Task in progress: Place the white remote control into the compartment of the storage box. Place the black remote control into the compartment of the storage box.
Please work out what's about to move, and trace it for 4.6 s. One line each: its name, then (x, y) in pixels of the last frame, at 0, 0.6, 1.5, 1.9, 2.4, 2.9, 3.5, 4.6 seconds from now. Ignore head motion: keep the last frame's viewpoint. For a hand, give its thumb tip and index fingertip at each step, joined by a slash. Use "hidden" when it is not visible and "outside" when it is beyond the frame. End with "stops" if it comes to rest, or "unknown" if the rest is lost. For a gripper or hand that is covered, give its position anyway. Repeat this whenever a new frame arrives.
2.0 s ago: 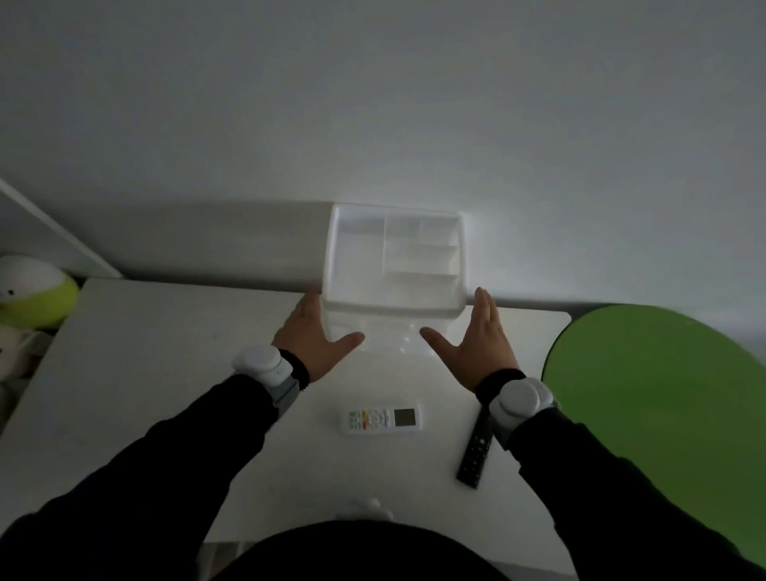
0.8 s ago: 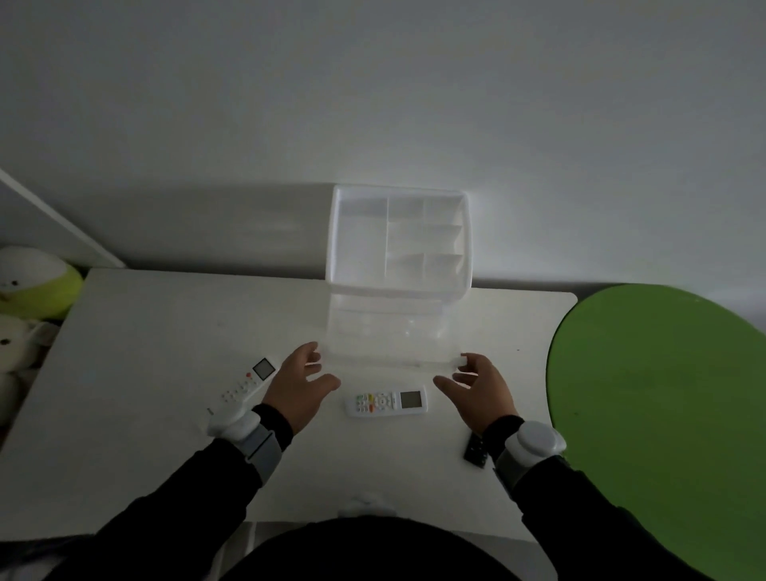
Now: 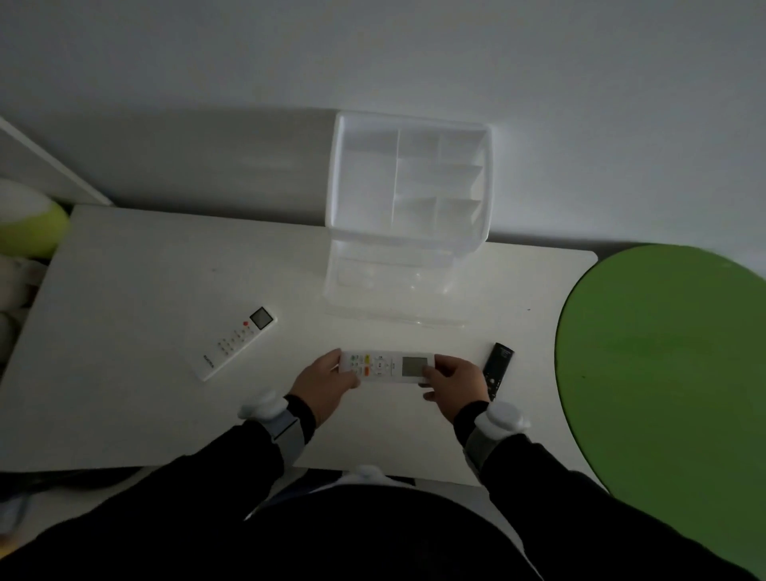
white remote with colorful buttons: (388, 367) (408, 303) (382, 296) (387, 275) (387, 275) hidden hidden hidden
clear plastic drawer: (396, 287) (396, 287) (396, 287) (396, 287) (402, 262) (404, 252) stops
clear plastic drawer: hidden hidden hidden hidden hidden (401, 269) (397, 272) (395, 294)
left hand: (359, 379)/(356, 373) (330, 332)/(327, 298) (331, 335)/(317, 298) (336, 319)/(321, 292) (344, 286)/(349, 278) (347, 256)/(350, 255) (357, 291)/(338, 270) (399, 414)/(400, 413)
right hand: (430, 371)/(419, 366) (466, 303)/(464, 288) (428, 287)/(429, 296) (483, 325)/(486, 310) (466, 300)/(459, 297) (460, 272)/(458, 268) (437, 295)/(444, 278) (483, 394)/(508, 391)

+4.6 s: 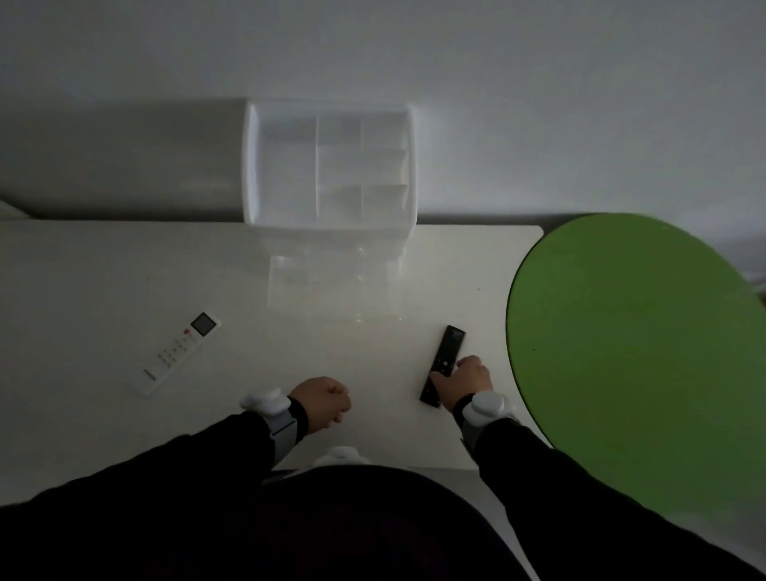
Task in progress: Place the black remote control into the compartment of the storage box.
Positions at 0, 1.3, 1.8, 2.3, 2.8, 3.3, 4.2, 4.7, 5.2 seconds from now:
black remote: (443, 365) (329, 350) (339, 287) (324, 293) (318, 296) (318, 294) hidden hidden hidden
clear plastic drawer: (334, 286) (334, 286) (334, 286) (334, 286) (334, 286) (335, 287) (335, 260) stops
left hand: (348, 406)/(347, 405) (277, 356)/(279, 344) (255, 312)/(252, 295) (264, 321)/(261, 303) (266, 322)/(261, 302) (275, 324)/(270, 310) (285, 264)/(279, 253) (293, 281)/(284, 266) (292, 303)/(282, 282)
right hand: (434, 376)/(460, 369) (366, 347)/(363, 337) (375, 282)/(372, 275) (348, 285)/(361, 287) (357, 286)/(363, 286) (401, 324)/(400, 308) (391, 266)/(394, 276) (377, 277)/(390, 267) (380, 300)/(390, 282)

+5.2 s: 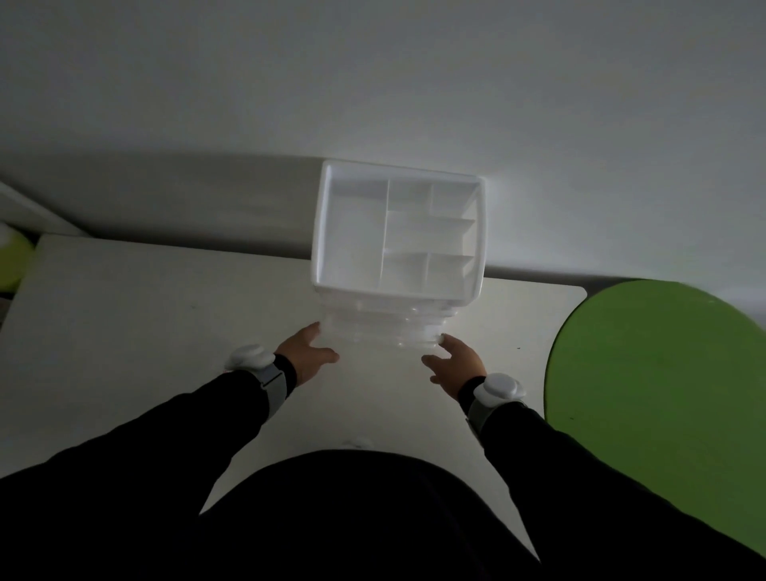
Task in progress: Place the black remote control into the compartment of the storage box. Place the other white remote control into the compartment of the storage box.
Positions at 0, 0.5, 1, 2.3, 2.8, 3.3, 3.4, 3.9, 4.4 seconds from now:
slim white remote with red button: (205, 408) (205, 408) (205, 408) (190, 400) (351, 363) (372, 358) stops
clear plastic drawer: (382, 334) (379, 355) stops
left hand: (340, 357)/(325, 328) (334, 411)/(317, 371) (277, 446)/(264, 418) (190, 407)/(192, 398) (316, 361)/(315, 357) (322, 370)/(313, 352) (320, 374)/(309, 357) (326, 379)/(315, 363) (325, 384)/(329, 380)
right hand: (424, 359)/(433, 339) (420, 409)/(442, 383) (356, 435)/(368, 410) (273, 358)/(280, 353) (401, 359)/(400, 351) (414, 358)/(415, 352) (412, 356)/(407, 359) (408, 358)/(411, 372) (433, 403)/(439, 387)

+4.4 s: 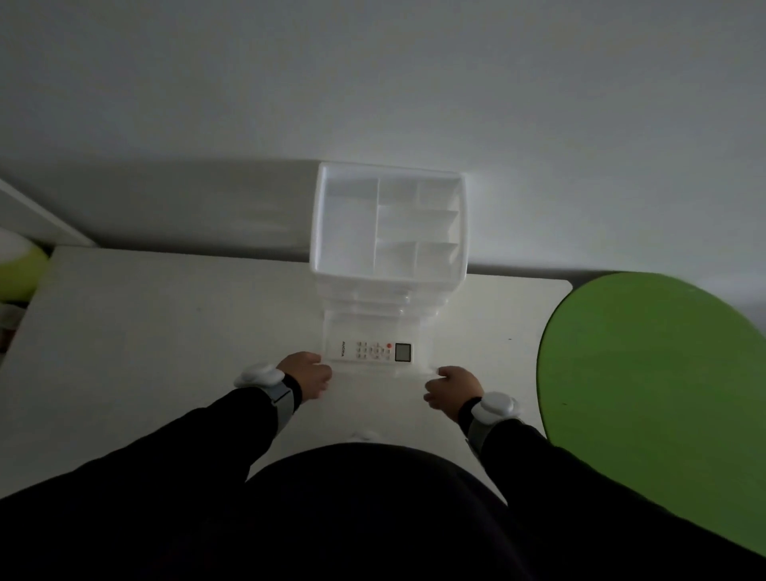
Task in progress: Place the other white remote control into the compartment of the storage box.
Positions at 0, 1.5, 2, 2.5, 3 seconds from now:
clear plastic drawer: (379, 345) (381, 318) stops
left hand: (326, 374)/(329, 371) (339, 318)/(335, 317) (343, 312)/(337, 314) (326, 314)/(328, 311) (340, 304)/(338, 305)
right hand: (430, 390)/(435, 376) (429, 323)/(425, 327) (424, 320)/(423, 322) (426, 324)/(429, 321) (425, 322)/(421, 326)

